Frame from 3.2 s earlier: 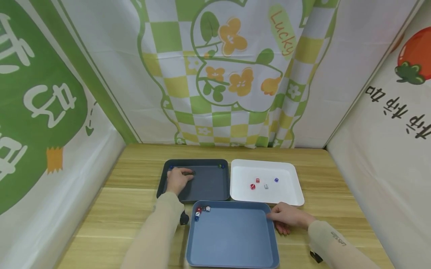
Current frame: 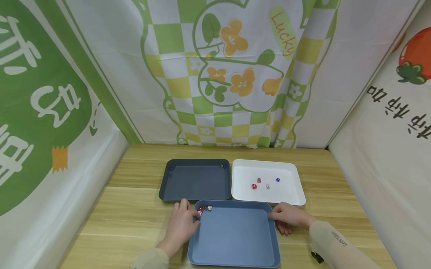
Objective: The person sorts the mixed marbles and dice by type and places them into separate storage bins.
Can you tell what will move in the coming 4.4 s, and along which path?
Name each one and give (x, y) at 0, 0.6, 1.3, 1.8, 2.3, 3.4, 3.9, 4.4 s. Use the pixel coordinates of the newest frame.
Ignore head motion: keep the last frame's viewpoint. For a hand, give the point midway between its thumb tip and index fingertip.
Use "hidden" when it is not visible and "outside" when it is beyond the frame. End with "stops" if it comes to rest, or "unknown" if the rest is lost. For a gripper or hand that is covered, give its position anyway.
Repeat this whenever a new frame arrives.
blue marble: (197, 219) (197, 219) (203, 213) (203, 198) (201, 185) (196, 169) stops
left hand: (194, 218) (194, 219) (199, 212) (199, 197) (197, 184) (191, 168) stops

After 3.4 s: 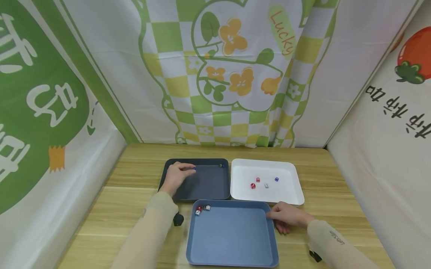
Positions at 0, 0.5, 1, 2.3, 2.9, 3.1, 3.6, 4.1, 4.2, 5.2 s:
blue marble: (195, 169) (193, 166) (194, 169) (194, 175) (193, 176) (193, 176) (194, 176) hidden hidden (174, 166)
left hand: (190, 167) (188, 165) (189, 168) (189, 174) (189, 175) (189, 175) (189, 174) (187, 171) (186, 171) (195, 192)

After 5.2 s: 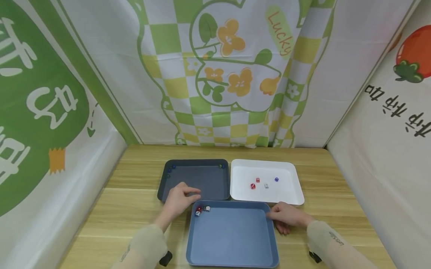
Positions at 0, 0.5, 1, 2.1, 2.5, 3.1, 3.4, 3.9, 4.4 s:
left hand: (195, 193) (196, 202) (196, 208) (195, 212) (195, 211) (194, 209) (196, 208) (198, 207) (201, 208)

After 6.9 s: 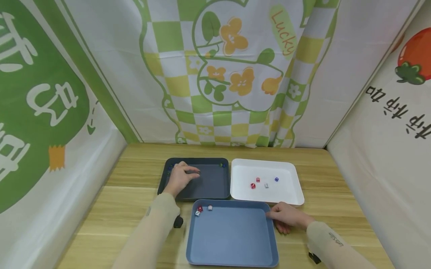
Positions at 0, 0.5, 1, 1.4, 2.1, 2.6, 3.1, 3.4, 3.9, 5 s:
dark marble: (199, 173) (197, 169) (196, 172) (196, 174) hidden hidden (179, 165) stops
left hand: (194, 172) (192, 168) (191, 170) (190, 172) (187, 167) (186, 173) (184, 207) (184, 216) (185, 222) (184, 222)
right hand: (264, 219) (264, 219) (265, 219) (265, 219) (265, 219) (264, 219) (265, 218) (268, 217) (272, 215) (230, 203)

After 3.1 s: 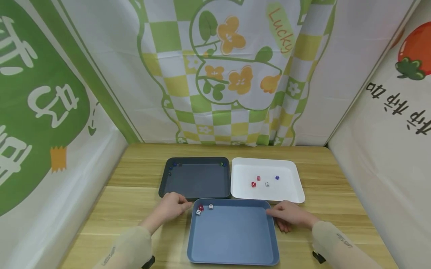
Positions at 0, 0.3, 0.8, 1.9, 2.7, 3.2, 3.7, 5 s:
left hand: (184, 206) (184, 215) (186, 221) stops
right hand: (265, 217) (268, 215) (272, 214) (230, 202) (207, 209) (205, 210) (207, 210) (212, 205)

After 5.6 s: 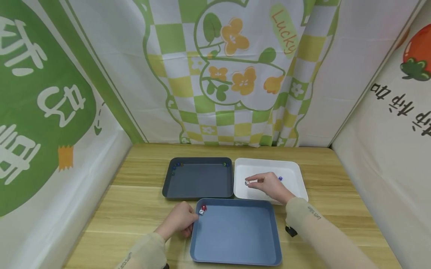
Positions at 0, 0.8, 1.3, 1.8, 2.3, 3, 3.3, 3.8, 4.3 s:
white die: (247, 182) (276, 177) (276, 182) (275, 185) stops
right hand: (240, 182) (268, 176) (269, 182) (268, 185) (262, 179) (220, 189) (208, 200) (200, 209) (200, 209)

